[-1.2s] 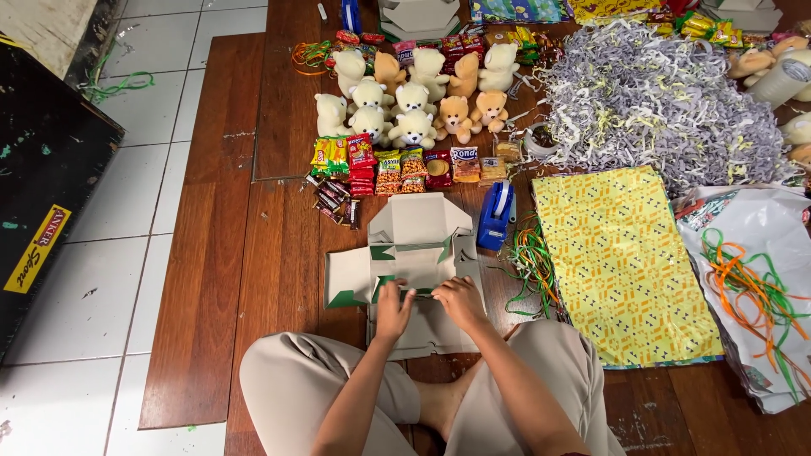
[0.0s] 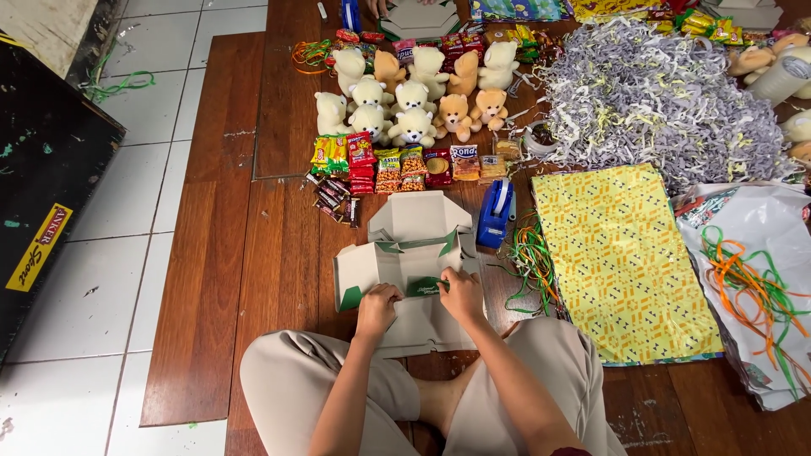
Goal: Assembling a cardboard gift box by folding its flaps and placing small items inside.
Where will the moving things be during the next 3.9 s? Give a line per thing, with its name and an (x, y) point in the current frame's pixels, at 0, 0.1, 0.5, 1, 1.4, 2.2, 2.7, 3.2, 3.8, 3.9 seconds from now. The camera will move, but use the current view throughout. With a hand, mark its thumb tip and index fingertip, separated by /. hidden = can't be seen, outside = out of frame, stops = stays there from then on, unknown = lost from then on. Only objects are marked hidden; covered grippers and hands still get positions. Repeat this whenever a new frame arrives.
left hand: (395, 295)/(400, 299) (393, 297)/(401, 302) (403, 291)/(407, 289) (406, 294)/(408, 295) (402, 294)/(406, 297) (408, 294)/(411, 297) (412, 295)/(411, 291) (402, 293)/(404, 296) (417, 295)/(417, 294) (420, 292)/(418, 293)
right hand: (440, 283)/(445, 280) (441, 280)/(445, 279) (424, 292)/(418, 280) (413, 296)/(416, 294) (415, 298)/(416, 300) (415, 293)/(420, 296) (418, 289)/(424, 292) (415, 295)/(418, 284) (449, 281)/(438, 284) (448, 282)/(437, 285)

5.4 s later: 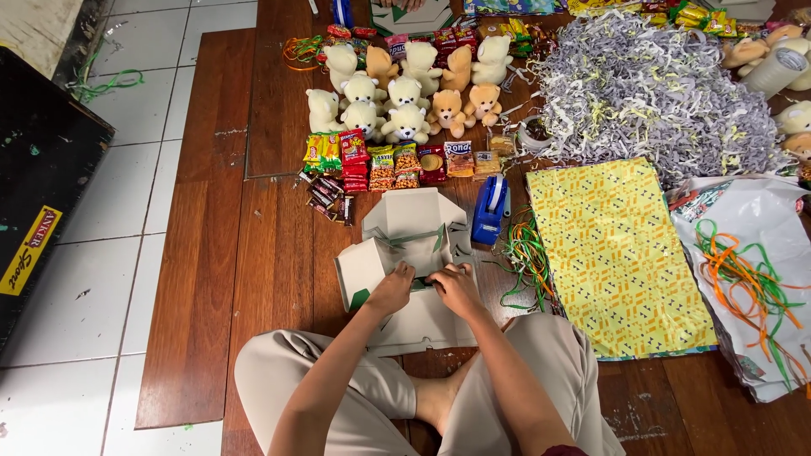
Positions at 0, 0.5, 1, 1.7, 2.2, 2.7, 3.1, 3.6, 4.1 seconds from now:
left hand: (407, 282)/(408, 278) (412, 285)/(411, 284) (418, 287)/(416, 286) (415, 300)/(415, 289) (413, 292)/(415, 299) (407, 290)/(411, 294) (390, 288)/(396, 286) (410, 293)/(391, 294) (398, 297)/(390, 284)
right hand: (435, 283)/(430, 281) (434, 286)/(432, 282) (429, 289)/(430, 283) (432, 284)/(432, 285) (437, 295)/(429, 293) (427, 294)/(423, 294) (446, 274)/(444, 259) (446, 277)/(446, 256) (439, 296)/(431, 274)

